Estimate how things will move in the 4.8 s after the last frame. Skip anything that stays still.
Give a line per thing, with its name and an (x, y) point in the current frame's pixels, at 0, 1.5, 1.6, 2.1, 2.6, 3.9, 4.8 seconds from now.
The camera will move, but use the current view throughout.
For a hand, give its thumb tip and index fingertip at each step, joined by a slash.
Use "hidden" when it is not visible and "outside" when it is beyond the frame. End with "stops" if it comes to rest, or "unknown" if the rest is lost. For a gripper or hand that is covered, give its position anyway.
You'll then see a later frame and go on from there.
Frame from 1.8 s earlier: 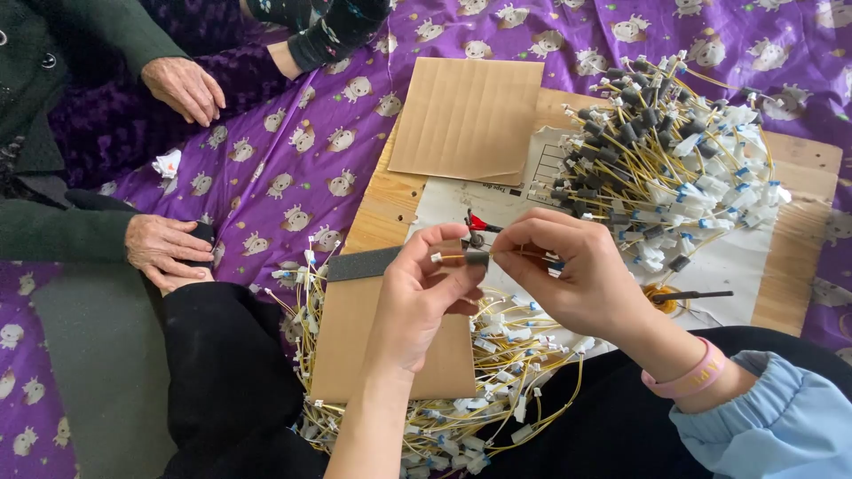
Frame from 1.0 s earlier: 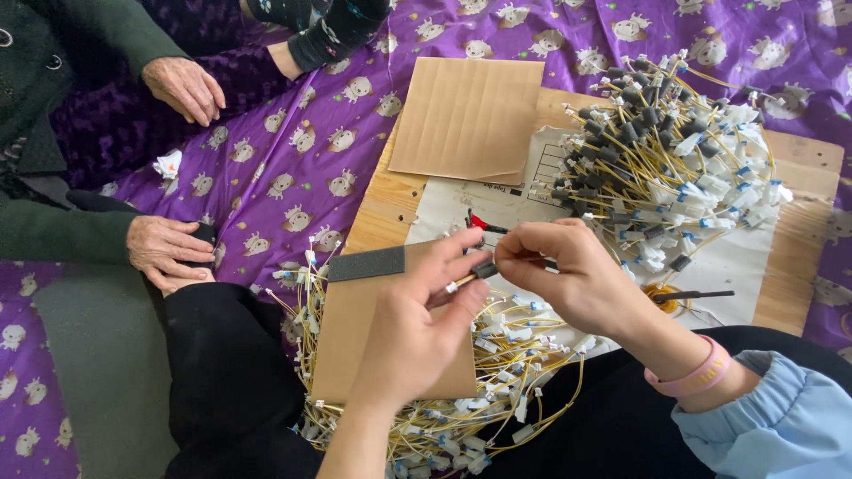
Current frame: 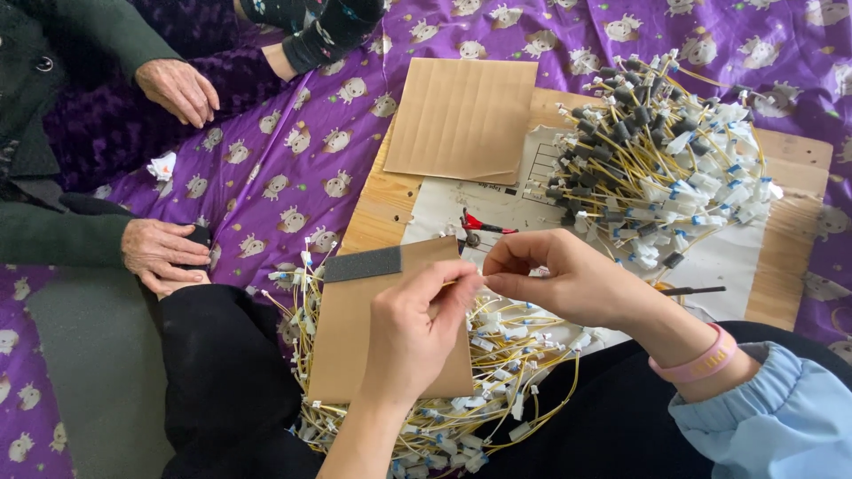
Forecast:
yellow wire with white connectors: hidden (490, 288) (491, 303) (489, 223) (488, 233) (484, 234) (493, 233)
dark gray foam strip: hidden hidden hidden hidden hidden (371, 233) (524, 263)
left hand: (476, 283)/(475, 274) (496, 320)/(488, 319) (492, 314)/(482, 288) (458, 199)/(457, 208) (447, 215)/(451, 224) (358, 230)/(361, 210) (543, 301)/(523, 263)
right hand: (491, 286)/(495, 293) (496, 298)/(484, 312) (499, 313)/(497, 333) (504, 242)/(494, 228) (510, 244)/(503, 220) (510, 245)/(496, 235) (507, 246)/(499, 226)

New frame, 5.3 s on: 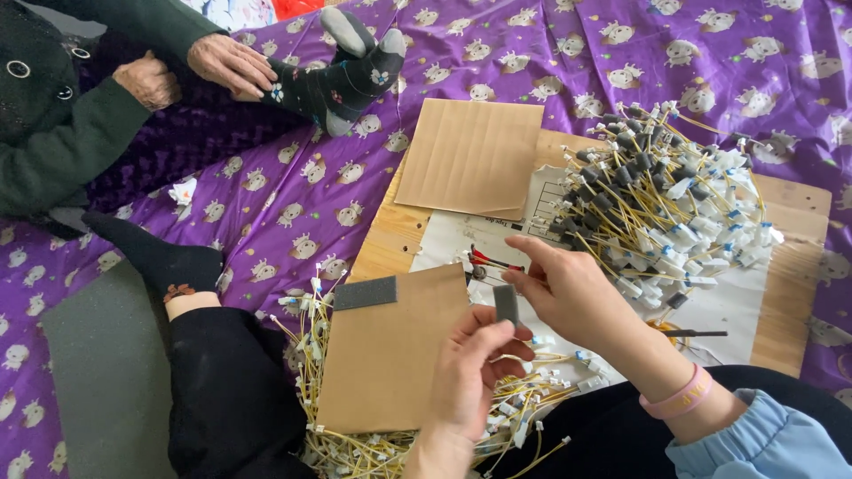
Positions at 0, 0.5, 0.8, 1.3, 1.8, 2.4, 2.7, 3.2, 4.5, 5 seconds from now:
dark gray foam strip: (506, 303) (496, 277) (495, 279) stops
left hand: (504, 330)/(509, 323) (493, 276)/(497, 297) (488, 273)/(493, 294) (487, 278)/(491, 298) (489, 279)/(492, 298) (489, 278)/(491, 296) (489, 278)/(486, 297) (486, 277)/(485, 294) (477, 271)/(491, 279) (481, 278)/(495, 283)
right hand: (513, 279)/(508, 242) (520, 282)/(507, 265) stops

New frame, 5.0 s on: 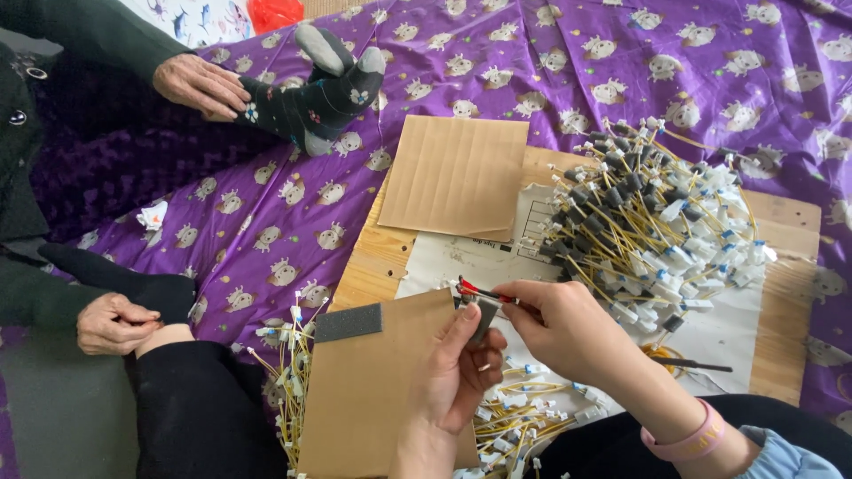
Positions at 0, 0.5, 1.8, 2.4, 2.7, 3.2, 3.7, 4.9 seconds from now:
yellow wire with white connectors: (501, 299) (499, 300) (497, 300) (499, 301) (499, 301) (496, 300) (493, 304) (467, 357)
dark gray foam strip: (482, 317) (485, 312) (484, 314) (484, 314) (485, 314) (484, 314) (483, 315) (464, 347)
left hand: (470, 311)/(485, 315) (471, 307)/(484, 315) (469, 308)/(483, 308) (470, 306)/(483, 308) (475, 304)/(487, 312) (490, 295)/(485, 329) (465, 346)/(497, 385) (408, 321)/(445, 303)
right hand: (512, 313)/(499, 299) (514, 314)/(498, 304) (513, 315)/(499, 303) (512, 314)/(500, 305) (512, 317)/(496, 304) (515, 317)/(496, 299) (511, 322)/(505, 316) (493, 366)/(489, 365)

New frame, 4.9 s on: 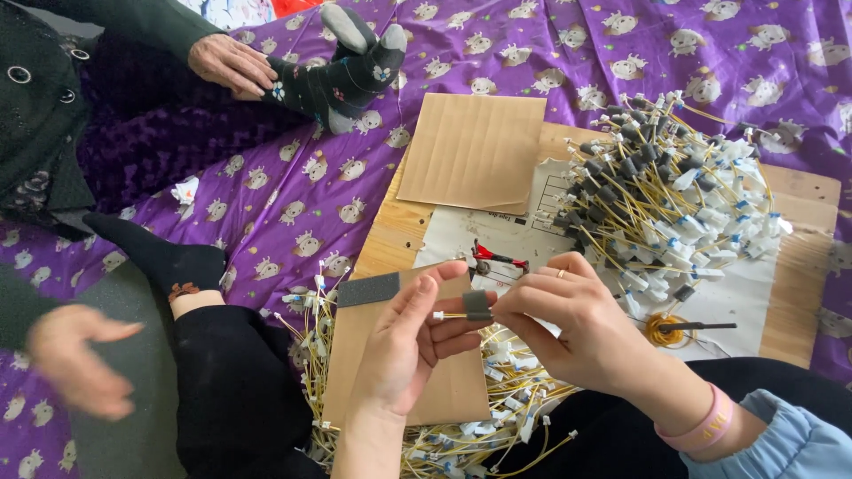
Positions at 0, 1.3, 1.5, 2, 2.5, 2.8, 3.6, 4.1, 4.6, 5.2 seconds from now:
yellow wire with white connectors: (479, 314) (501, 329) (497, 323) (534, 268) hidden hidden hidden hidden hidden hidden
dark gray foam strip: (477, 305) (494, 335) (502, 316) (520, 272) hidden hidden hidden hidden hidden hidden
yellow wire with white connectors: hidden hidden hidden hidden (563, 389) (511, 325) (502, 258) stops
dark gray foam strip: hidden hidden hidden hidden hidden hidden (391, 289) (390, 278) (451, 265) (535, 301)
left hand: (424, 280)/(459, 266) (500, 343)/(502, 314) (498, 332)/(494, 324) (508, 331)/(500, 323) (559, 396)/(553, 390) (533, 305)/(508, 308) (404, 312)/(401, 278) (388, 271)/(390, 258) (429, 254)/(428, 229) (514, 318)/(518, 311)
right hand: (504, 322)/(501, 320) (509, 329)/(516, 343) (510, 331)/(503, 334) (556, 277)/(534, 275) (572, 253)/(558, 221) (517, 277)/(480, 279) (519, 275)/(508, 252) (520, 278)/(507, 253) (513, 277)/(512, 239) (521, 279)/(513, 226)

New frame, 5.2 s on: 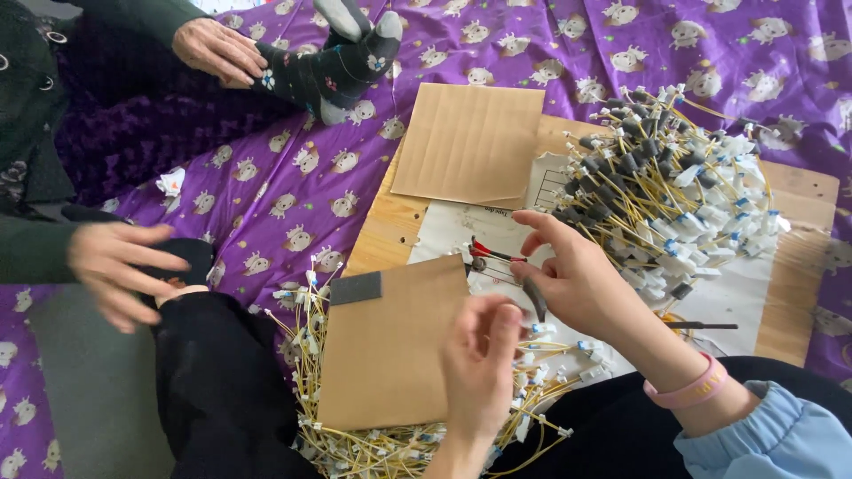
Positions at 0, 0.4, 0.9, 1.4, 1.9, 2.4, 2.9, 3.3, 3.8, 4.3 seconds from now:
yellow wire with white connectors: (502, 258) (502, 257) (510, 262) (512, 260) (511, 263) (512, 261) (489, 275) (490, 285) (472, 300) (477, 304)
dark gray foam strip: (535, 297) (509, 298) (498, 273) (499, 271) (500, 276) (500, 268) (477, 262) (480, 301) stops
left hand: (515, 314)/(518, 307) (494, 302)/(504, 309) (492, 272)/(494, 289) (490, 268)/(492, 285) (498, 257)/(495, 282) (495, 276)/(499, 324) (427, 247)/(485, 260) (465, 286)/(478, 276) (454, 279)/(471, 269) (432, 272)/(463, 262)
right hand: (521, 274)/(514, 219) (523, 273)/(513, 262) (527, 273)/(512, 259) (528, 272)/(513, 259) (528, 273)/(511, 257) (527, 267)/(517, 262) (511, 282)/(499, 282) (509, 291)/(497, 291) (507, 303)/(497, 304) (507, 309)/(503, 302)

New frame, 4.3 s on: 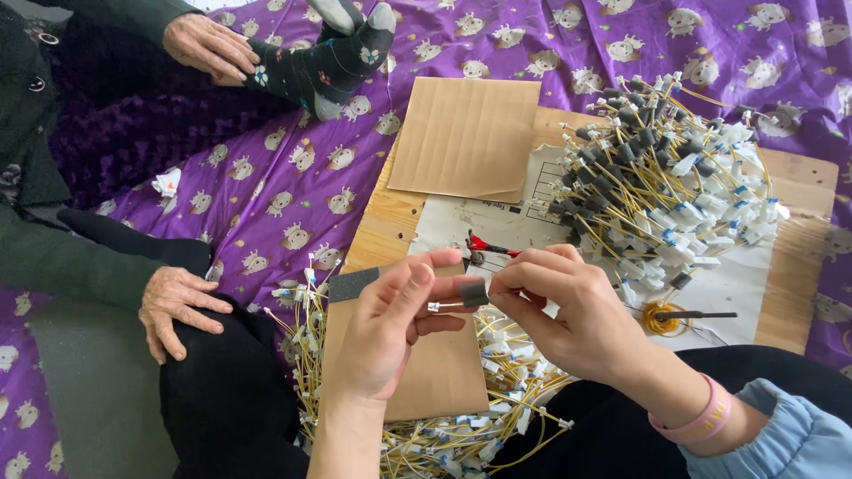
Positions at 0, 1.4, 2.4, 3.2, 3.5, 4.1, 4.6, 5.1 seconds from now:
yellow wire with white connectors: (469, 302) (488, 318) hidden hidden hidden hidden hidden hidden
yellow wire with white connectors: hidden hidden (543, 351) (497, 251) stops
dark gray foam strip: hidden hidden hidden (370, 287) (373, 276) (453, 252) (523, 290) (501, 279)
left hand: (421, 270)/(455, 259) (484, 315)/(474, 332) (519, 332)/(526, 310) (377, 316)/(376, 282) (369, 278)/(372, 273) (429, 247)/(430, 215) (509, 304)/(523, 311) (492, 286)/(501, 299)
right hand: (499, 306)/(495, 299) (499, 322)/(495, 329) (516, 270)/(470, 267) (513, 263)/(501, 243) (515, 264)/(503, 244) (513, 263)/(505, 240) (506, 259)/(506, 225) (516, 269)/(509, 260)

